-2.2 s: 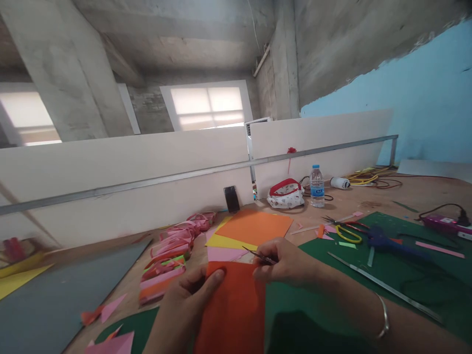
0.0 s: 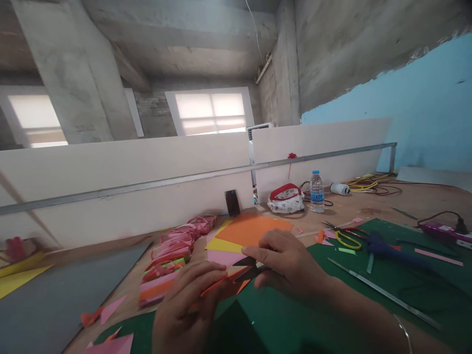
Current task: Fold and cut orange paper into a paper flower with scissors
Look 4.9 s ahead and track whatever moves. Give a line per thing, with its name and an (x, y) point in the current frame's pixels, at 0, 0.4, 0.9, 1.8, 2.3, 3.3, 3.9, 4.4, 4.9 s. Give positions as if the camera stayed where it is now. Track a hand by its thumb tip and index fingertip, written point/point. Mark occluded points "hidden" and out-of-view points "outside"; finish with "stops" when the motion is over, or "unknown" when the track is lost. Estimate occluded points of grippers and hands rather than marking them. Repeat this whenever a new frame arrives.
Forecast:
orange paper sheet: (225, 286) (229, 290) (229, 291) (231, 289) (233, 292) (235, 292) (233, 292) (231, 294) (230, 296)
small thread snips: (247, 268) (245, 270) (245, 271) (246, 271) (246, 274) (246, 275) (245, 279) (244, 281) (243, 286)
left hand: (221, 284)/(228, 280) (223, 282)/(230, 279) (224, 281)/(229, 279) (227, 281)/(231, 279) (228, 284)/(233, 280) (231, 286)/(235, 280) (235, 288)/(239, 282) (237, 289)/(242, 284) (239, 293)/(243, 288)
right hand: (254, 288)/(244, 253) (245, 285)/(242, 257) (247, 285)/(243, 262) (246, 283)/(245, 267) (246, 281)/(246, 270) (247, 282)/(248, 272) (246, 286)/(246, 273) (246, 285)/(244, 275) (243, 293)/(239, 276)

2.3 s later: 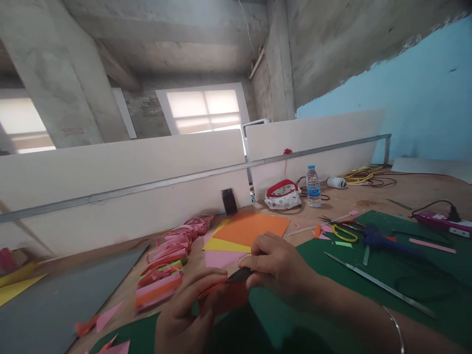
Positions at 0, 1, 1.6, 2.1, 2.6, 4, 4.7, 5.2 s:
orange paper sheet: (227, 295) (230, 296) (227, 295) (225, 297) (225, 299) (227, 307) (227, 308) (230, 295)
small thread snips: (240, 275) (241, 277) (240, 281) (239, 283) (238, 288) (238, 297) (233, 299) (240, 283)
left hand: (222, 287)/(227, 283) (225, 289)/(229, 282) (230, 291)/(233, 285) (231, 292)/(236, 286) (233, 295)/(238, 290) (242, 295)/(249, 287) (245, 295)/(253, 290) (235, 299)/(240, 292)
right hand: (240, 284)/(241, 271) (242, 284)/(243, 274) (240, 288)/(241, 274) (241, 287)/(239, 277) (238, 295)/(234, 278) (239, 303)/(228, 281) (234, 315)/(230, 286) (240, 309)/(234, 278)

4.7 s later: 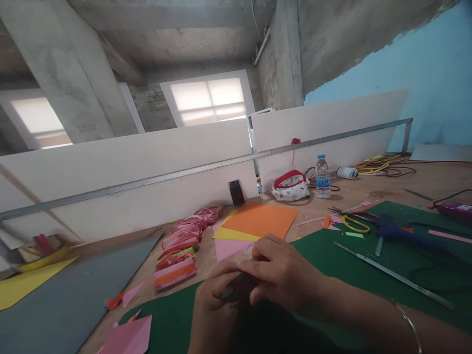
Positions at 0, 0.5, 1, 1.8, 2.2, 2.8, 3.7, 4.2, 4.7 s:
orange paper sheet: (237, 290) (240, 279) (243, 289) (241, 289) (241, 289) (242, 290) (241, 288) (249, 275) (254, 281)
small thread snips: (243, 282) (250, 268) (248, 280) (248, 281) (248, 281) (248, 282) (247, 281) (263, 227) (277, 231)
left hand: (254, 279)/(263, 275) (245, 282)/(250, 277) (254, 283)/(258, 282) (253, 282)/(257, 280) (255, 283)/(258, 282) (255, 285)/(259, 281) (254, 281)/(259, 283) (244, 269)/(245, 267) unknown
right hand: (244, 297)/(240, 270) (250, 292)/(244, 264) (247, 294)/(238, 268) (247, 292)/(240, 268) (247, 292)/(242, 270) (247, 294)/(242, 271) (247, 292)/(242, 272) (259, 238)/(260, 250) (260, 248)/(267, 249)

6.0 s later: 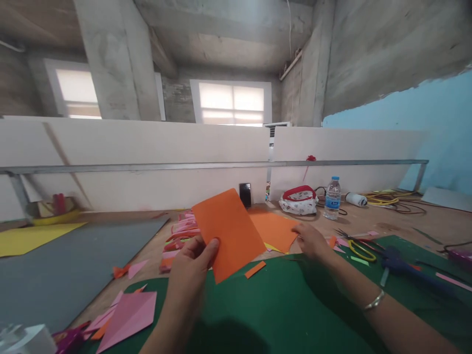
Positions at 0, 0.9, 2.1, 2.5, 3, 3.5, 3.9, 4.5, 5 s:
orange paper sheet: (229, 233) (266, 256) (275, 293) (277, 310) (286, 337) stops
left hand: (221, 238)/(219, 234) (226, 236)/(230, 241) (252, 256)/(245, 277) (246, 258)/(242, 246) (265, 273)/(267, 272) (266, 276)/(268, 287) (270, 275)/(269, 276) (269, 276)/(268, 283) (250, 255)/(249, 261)
right hand: (301, 244)/(290, 237) (278, 238)/(276, 245) (277, 247)/(280, 254) (274, 260)/(275, 266) (266, 274)/(267, 272) (266, 280)/(270, 277) (266, 274)/(270, 273) (263, 275)/(269, 275) (267, 273)/(269, 273)

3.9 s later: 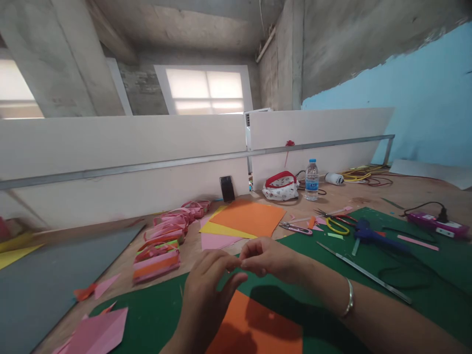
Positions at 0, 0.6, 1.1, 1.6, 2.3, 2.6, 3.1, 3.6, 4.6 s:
left hand: (242, 270)/(241, 271) (243, 271)/(243, 277) (221, 253)/(220, 259) (241, 273)/(239, 278) (233, 268)/(231, 274) (240, 271)/(242, 274) (231, 265)/(230, 277) (240, 272)/(241, 274) (239, 265)/(235, 279)

